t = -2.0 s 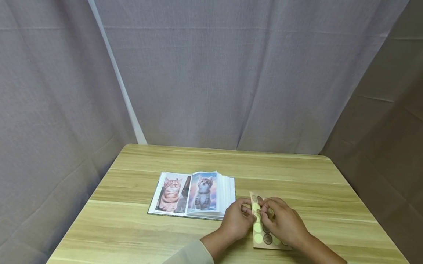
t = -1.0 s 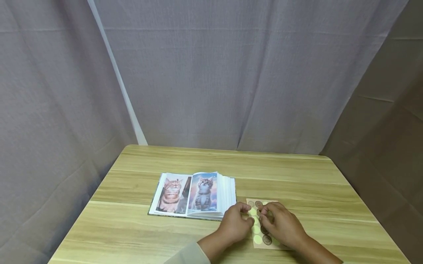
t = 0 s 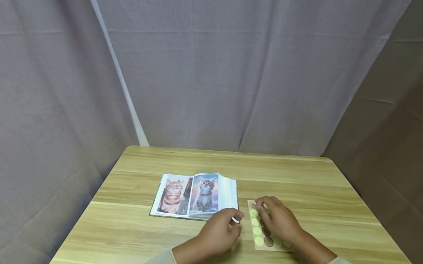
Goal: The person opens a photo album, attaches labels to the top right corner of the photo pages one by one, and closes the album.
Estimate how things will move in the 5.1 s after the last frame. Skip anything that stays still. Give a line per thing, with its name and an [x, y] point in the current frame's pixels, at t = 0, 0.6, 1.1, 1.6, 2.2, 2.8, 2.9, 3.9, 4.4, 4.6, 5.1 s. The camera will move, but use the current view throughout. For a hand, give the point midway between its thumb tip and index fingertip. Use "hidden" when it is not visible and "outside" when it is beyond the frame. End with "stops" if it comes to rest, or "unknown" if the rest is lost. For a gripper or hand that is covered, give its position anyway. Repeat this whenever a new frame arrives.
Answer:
round brown sticker: [254, 205] [250, 202] [247, 201] [240, 199] [226, 194] [217, 191] [217, 190] [211, 186] [208, 184] [206, 183] [204, 183]
left hand: [249, 220] [228, 213] [218, 216] [218, 217] unknown
right hand: [262, 205] [257, 202] [254, 201] [248, 197] [235, 193] [226, 189] [226, 188] [220, 183] [217, 181] [217, 182] [213, 181]

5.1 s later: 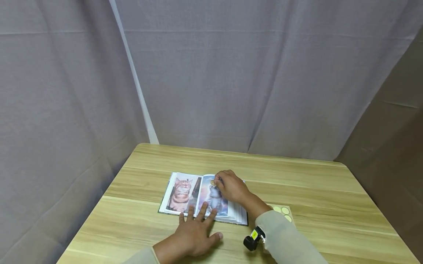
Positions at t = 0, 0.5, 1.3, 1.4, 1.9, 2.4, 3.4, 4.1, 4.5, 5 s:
round brown sticker: [213, 183] [210, 181] [205, 179] [204, 179] [203, 178] [201, 177] stops
right hand: [222, 181] [219, 179] [214, 178] [214, 177] [212, 175] [211, 174] [208, 174] [208, 176] [208, 173] [207, 178]

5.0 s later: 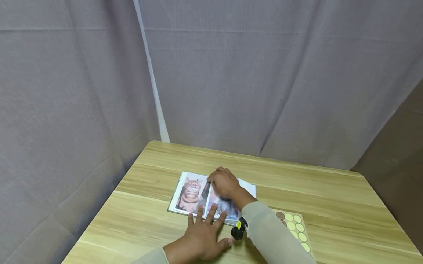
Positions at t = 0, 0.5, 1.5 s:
right hand: [217, 180] [219, 184] [245, 194]

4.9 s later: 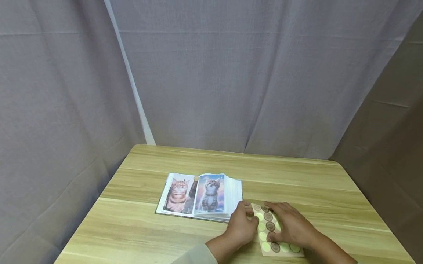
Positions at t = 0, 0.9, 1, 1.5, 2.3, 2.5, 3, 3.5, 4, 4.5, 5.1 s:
right hand: [271, 218] [270, 207] [269, 207] [267, 208] [268, 209] [268, 210] [269, 212] [268, 213] [270, 214] stops

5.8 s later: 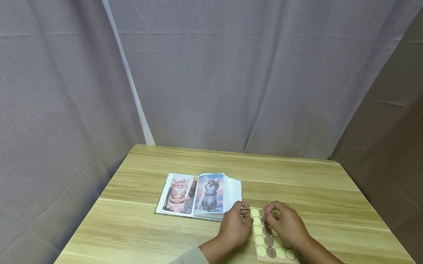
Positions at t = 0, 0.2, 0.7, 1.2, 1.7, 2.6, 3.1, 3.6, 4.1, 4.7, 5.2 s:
round brown sticker: [262, 212] [265, 207] [264, 199] [260, 195] [254, 192] [241, 186] [235, 184] [231, 182] [228, 179] [224, 178] [222, 177]
left hand: [257, 211] [258, 213] [251, 214] [237, 213] [233, 220] [235, 227] unknown
right hand: [272, 212] [274, 207] [273, 198] [268, 192] [263, 190] [249, 185] [245, 182] [241, 179] [237, 177] [234, 175] [231, 175]

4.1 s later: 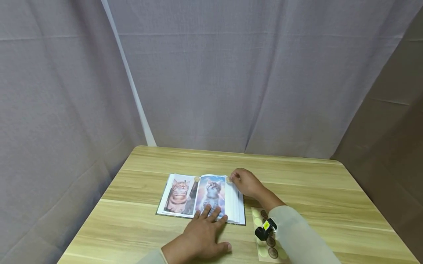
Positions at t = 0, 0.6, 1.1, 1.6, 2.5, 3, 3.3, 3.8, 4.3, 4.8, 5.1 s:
right hand: [238, 177] [235, 175] [233, 176] [231, 179] [230, 181] [233, 190] [237, 199] [244, 212] [251, 218] stops

